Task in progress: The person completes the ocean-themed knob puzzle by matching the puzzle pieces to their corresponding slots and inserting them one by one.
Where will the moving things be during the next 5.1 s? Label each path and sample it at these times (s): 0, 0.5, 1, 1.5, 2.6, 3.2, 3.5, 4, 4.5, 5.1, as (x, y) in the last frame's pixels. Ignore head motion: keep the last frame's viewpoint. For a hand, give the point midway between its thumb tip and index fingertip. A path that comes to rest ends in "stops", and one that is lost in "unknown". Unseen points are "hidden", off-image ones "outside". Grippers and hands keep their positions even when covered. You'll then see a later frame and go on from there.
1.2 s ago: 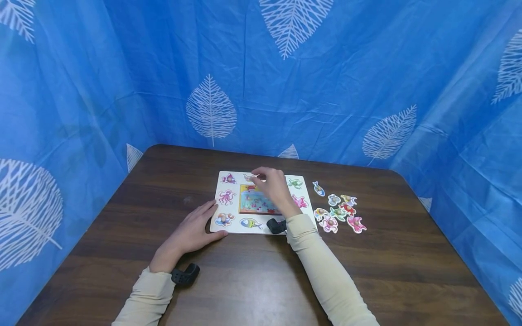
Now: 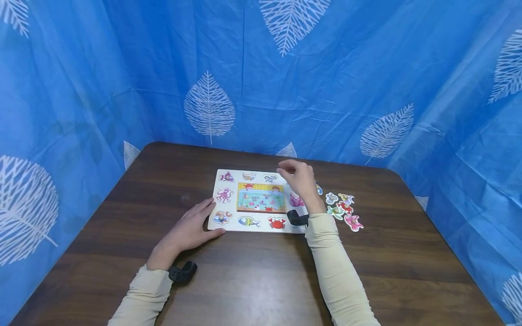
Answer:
right hand: (280, 167) (293, 166) (304, 168) (316, 174) (319, 186) (320, 187) (320, 187) (319, 186) (317, 186) (314, 186)

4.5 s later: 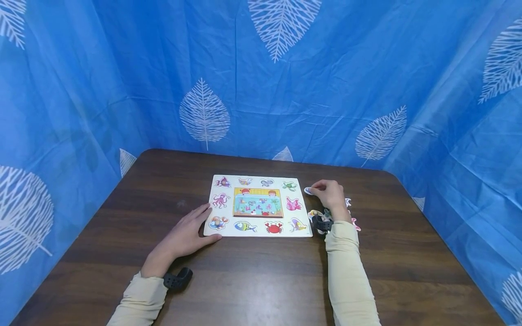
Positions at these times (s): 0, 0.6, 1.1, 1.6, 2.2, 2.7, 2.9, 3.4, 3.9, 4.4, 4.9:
blue striped fish puzzle piece: (311, 191) (308, 191) (305, 190) (301, 192) (296, 193) (290, 193) (288, 193) (278, 198) (273, 201) (269, 205) (264, 207)
right hand: (313, 189) (310, 190) (307, 189) (302, 191) (296, 192) (291, 193) (288, 195) (281, 200) (274, 204) (270, 207) (266, 210)

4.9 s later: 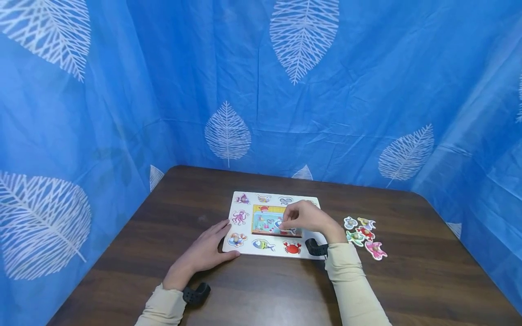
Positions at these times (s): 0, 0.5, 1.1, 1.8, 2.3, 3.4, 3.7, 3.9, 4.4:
blue striped fish puzzle piece: (282, 225) (278, 228) (273, 232) (268, 237) (262, 242) stops
right hand: (284, 228) (280, 231) (276, 236) (271, 240) (265, 242) stops

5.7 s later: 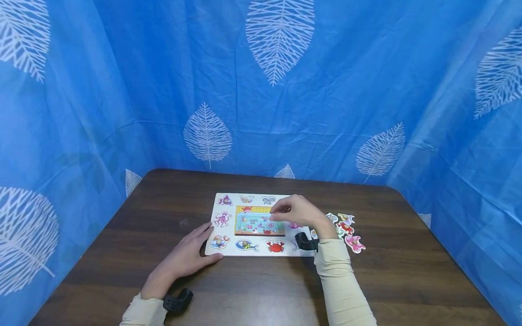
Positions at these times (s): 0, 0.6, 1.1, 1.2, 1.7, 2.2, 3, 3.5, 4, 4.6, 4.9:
gray sea animal puzzle piece: (332, 217) (332, 217) (332, 217) (332, 217) (332, 217) (332, 217) (330, 219) (329, 219) (327, 218) (326, 213) (323, 209)
right hand: (272, 218) (286, 208) (303, 202) (306, 201) (318, 202) (328, 207) (333, 218) (333, 220) (330, 219) (329, 214) (325, 209)

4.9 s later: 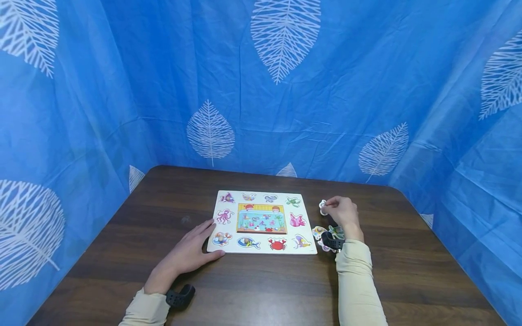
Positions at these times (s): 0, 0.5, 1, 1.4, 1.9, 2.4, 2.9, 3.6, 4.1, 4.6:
gray sea animal puzzle piece: (325, 207) (319, 203) (313, 201) (309, 200) (304, 201) (297, 201) (290, 200) (280, 197) (276, 197) (272, 198)
right hand: (327, 208) (322, 203) (318, 201) (314, 201) (308, 201) (301, 201) (295, 199) (284, 197) (278, 199) (273, 198)

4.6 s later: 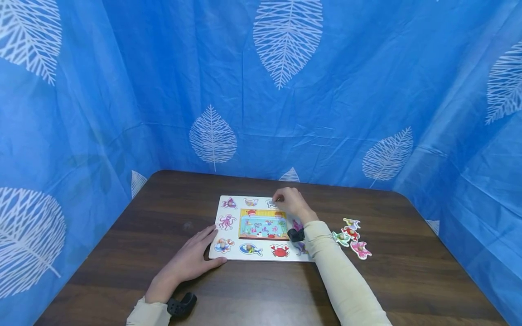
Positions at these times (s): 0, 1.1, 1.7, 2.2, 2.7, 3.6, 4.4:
right hand: (276, 203) (274, 202) (281, 204) (293, 203) (312, 202) (346, 203) (353, 216)

